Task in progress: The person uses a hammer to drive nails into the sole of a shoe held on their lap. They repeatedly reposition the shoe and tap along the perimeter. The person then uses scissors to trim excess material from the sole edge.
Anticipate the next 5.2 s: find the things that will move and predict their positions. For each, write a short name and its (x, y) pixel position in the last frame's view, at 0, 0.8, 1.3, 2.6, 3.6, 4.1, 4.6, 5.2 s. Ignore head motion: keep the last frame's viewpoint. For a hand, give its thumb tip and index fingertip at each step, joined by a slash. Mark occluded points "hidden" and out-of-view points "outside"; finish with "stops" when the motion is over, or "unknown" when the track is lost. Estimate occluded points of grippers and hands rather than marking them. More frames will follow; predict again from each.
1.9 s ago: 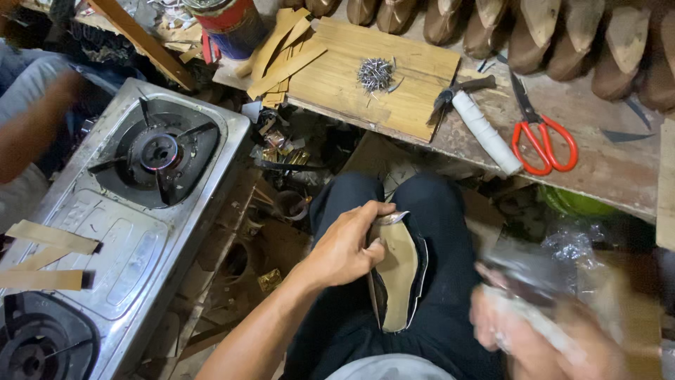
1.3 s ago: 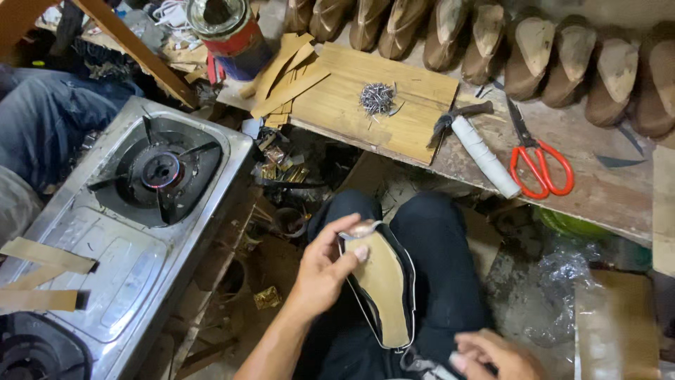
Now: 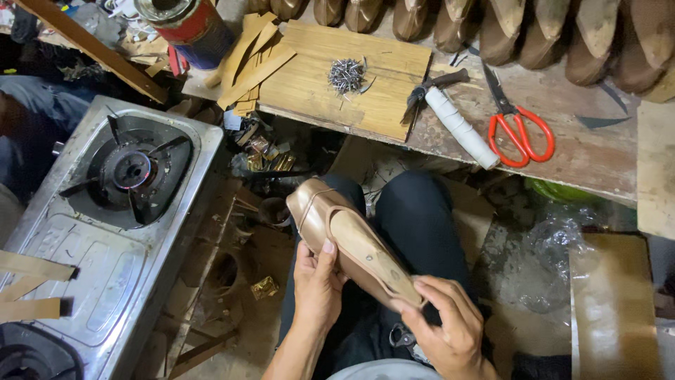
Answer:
brown leather shoe on a last: (353, 245) (387, 306) (390, 317) (375, 219) (367, 234) (369, 225) (374, 227) (374, 228)
lasting pincers with white-wrapped handles: (406, 340) (406, 340) (406, 340) (418, 346) (442, 244) (435, 221) (509, 211) (481, 226)
left hand: (327, 246)/(326, 233) (357, 301)/(362, 280) (346, 303)/(354, 305) (413, 249)/(401, 220) (412, 251)/(402, 234) (411, 243)/(403, 226) (411, 250)/(406, 229) (408, 251)/(402, 234)
right hand: (394, 310)/(419, 283) (434, 295)/(424, 286) (439, 305)/(428, 297) (433, 373)/(418, 333) (448, 259)/(438, 251) (439, 249)/(440, 240) (481, 227)/(475, 219) (450, 244)/(440, 246)

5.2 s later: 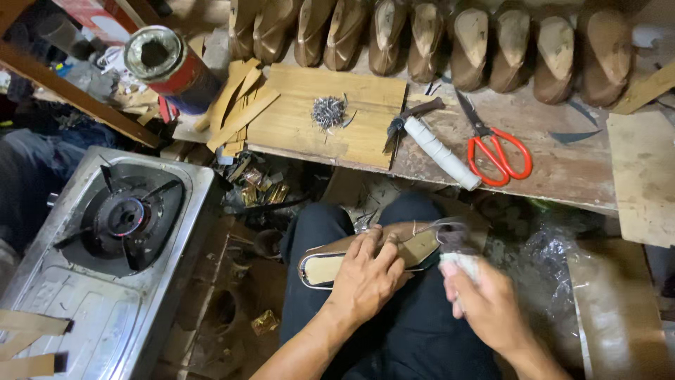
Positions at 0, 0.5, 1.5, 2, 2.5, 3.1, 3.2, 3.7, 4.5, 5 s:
brown leather shoe on a last: (369, 254) (363, 267) (390, 242) (382, 239) (388, 234) (388, 237) (388, 235) (389, 232) stops
lasting pincers with white-wrapped handles: (457, 259) (457, 279) (388, 312) (376, 288) (382, 295) (402, 288) (395, 286) (397, 285) (400, 281) (389, 287)
left hand: (404, 276)/(397, 258) (426, 268)/(418, 223) (350, 301)/(348, 275) (338, 280)/(338, 253) (354, 272)/(356, 244) (357, 281)/(354, 255) (352, 273)/(353, 249) (352, 271)/(354, 250) (357, 278)/(347, 227) (357, 276)/(348, 229)
right hand: (445, 265)/(436, 268) (453, 288)/(444, 276) (391, 324)/(380, 295) (370, 288)/(371, 271) (386, 310)/(381, 281) (406, 305)/(397, 286) (396, 295)/(388, 268) (408, 298)/(405, 284) (392, 289)/(396, 279) (382, 285)/(385, 276)

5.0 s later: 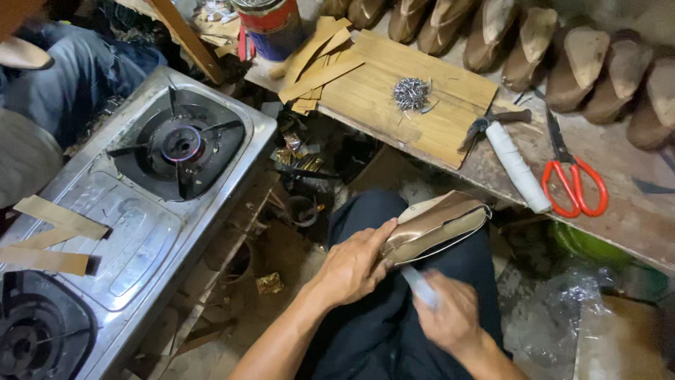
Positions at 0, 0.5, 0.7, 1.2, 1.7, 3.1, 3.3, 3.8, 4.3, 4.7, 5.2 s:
brown leather shoe on a last: (427, 230) (427, 228) (428, 228) (458, 300) (400, 275) (357, 273) (395, 286) (437, 316) (427, 310) (436, 320) (428, 314)
lasting pincers with white-wrapped handles: (419, 286) (417, 286) (409, 268) (514, 270) (463, 329) (425, 275) (475, 304) (480, 293) (470, 301) (497, 302) (471, 300)
left hand: (386, 267)/(390, 218) (382, 268)/(389, 220) (386, 265)/(387, 216) (373, 301)/(410, 275) (348, 241)/(360, 234) (308, 261)/(312, 203) (406, 265)/(392, 223) (464, 295)/(457, 246) (452, 272)/(456, 244) (474, 291)/(469, 256) (453, 269)/(460, 246)
right hand: (410, 283)/(415, 275) (410, 285)/(419, 277) (408, 277)/(418, 277) (529, 300)/(501, 288) (441, 329)/(457, 299) (411, 284)/(404, 278) (456, 309)/(452, 305) (495, 318)/(477, 276) (471, 317)/(475, 284) (511, 327)/(492, 283) (469, 311)/(479, 277)

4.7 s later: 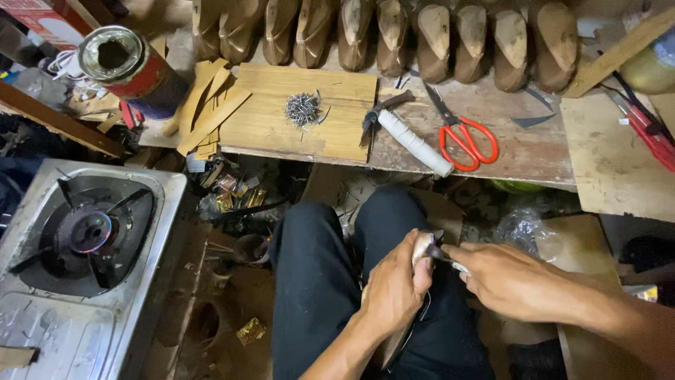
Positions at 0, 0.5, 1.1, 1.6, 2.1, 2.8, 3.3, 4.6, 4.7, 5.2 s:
lasting pincers with white-wrapped handles: (451, 262) (431, 270) (429, 235) (448, 289) (439, 254) (442, 258) (446, 262) (433, 273) (429, 275) (425, 282)
left hand: (425, 261)/(413, 231) (402, 248)/(404, 224) (405, 259)/(405, 230) (410, 259)/(405, 229) (409, 259)/(409, 230) (410, 253)/(415, 227) (414, 252)/(415, 233) (411, 253)/(414, 230) (410, 253)/(412, 233) (402, 258)/(401, 240)
right hand: (469, 280)/(442, 246) (432, 280)/(429, 245) (420, 242)/(416, 216) (447, 290)/(433, 288) (468, 273)/(437, 238) (465, 284)/(440, 237) (473, 283)/(451, 245) (436, 292)/(439, 261) (432, 291)/(436, 260) (422, 299)/(424, 257)

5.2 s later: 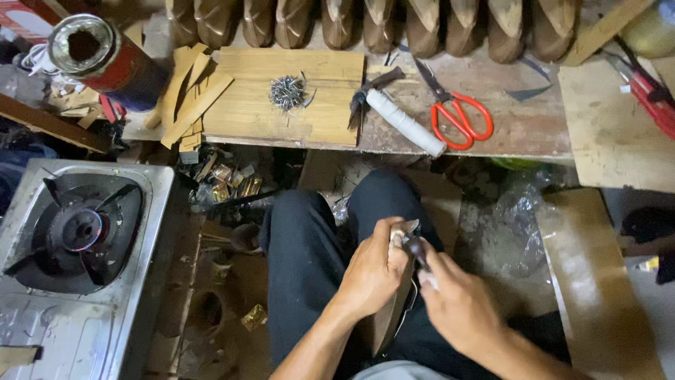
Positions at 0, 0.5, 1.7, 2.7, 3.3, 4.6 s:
brown leather shoe on a last: (393, 292) (401, 297) (364, 293) (373, 270) stops
lasting pincers with white-wrapped handles: (422, 264) (446, 268) (400, 293) (390, 305) hidden hidden
hammer with white-wrapped handle: (399, 117) (399, 117) (399, 117) (486, 222) (402, 224) (474, 219)
left hand: (397, 242)/(396, 223) (411, 267)/(407, 230) (345, 259)/(348, 235) (332, 206)/(372, 210) (328, 203)/(370, 205) (328, 196)/(373, 196)
right hand: (419, 280)/(420, 239) (455, 291)/(440, 267) (416, 316)/(404, 272) (401, 224)/(406, 215) (409, 257)/(406, 230) (435, 241)/(432, 243)

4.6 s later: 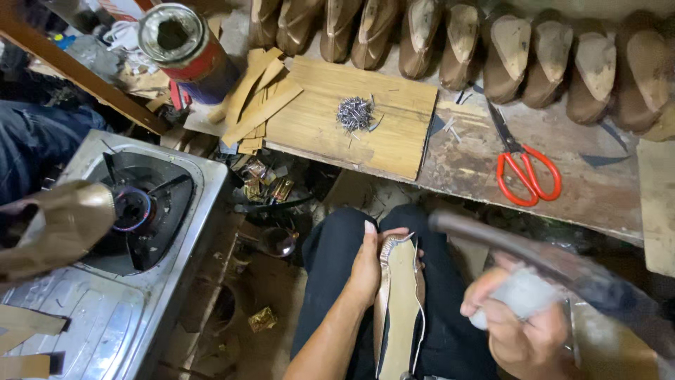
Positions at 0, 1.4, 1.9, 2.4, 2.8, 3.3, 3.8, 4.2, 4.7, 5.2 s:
brown leather shoe on a last: (399, 308) (389, 315) (412, 347) (397, 319) (387, 306) (384, 302) (357, 302) (99, 247) (98, 250) (384, 320)
lasting pincers with white-wrapped handles: hidden (455, 376) (443, 355) (430, 329) (428, 207) (389, 140) (394, 238) (388, 233) (385, 235) (436, 267)
hammer with white-wrapped handle: (527, 285) (489, 174) stops
left hand: (366, 219)/(409, 228) (358, 242)/(387, 232) (401, 307)/(414, 271) (375, 251)/(394, 241) (361, 225)/(391, 234) (362, 239)/(383, 237) (363, 296)/(345, 253) (159, 226)/(138, 188) (155, 234)/(138, 195) (394, 314)/(376, 259)
right hand: (476, 295)/(470, 294) (447, 367)/(442, 342) (454, 379)/(432, 371) (431, 341)/(419, 312) (432, 216)/(429, 209) (392, 149)/(387, 136) (391, 240)/(392, 220) (389, 238)/(387, 217) (387, 241)/(382, 217) (432, 272)/(420, 273)

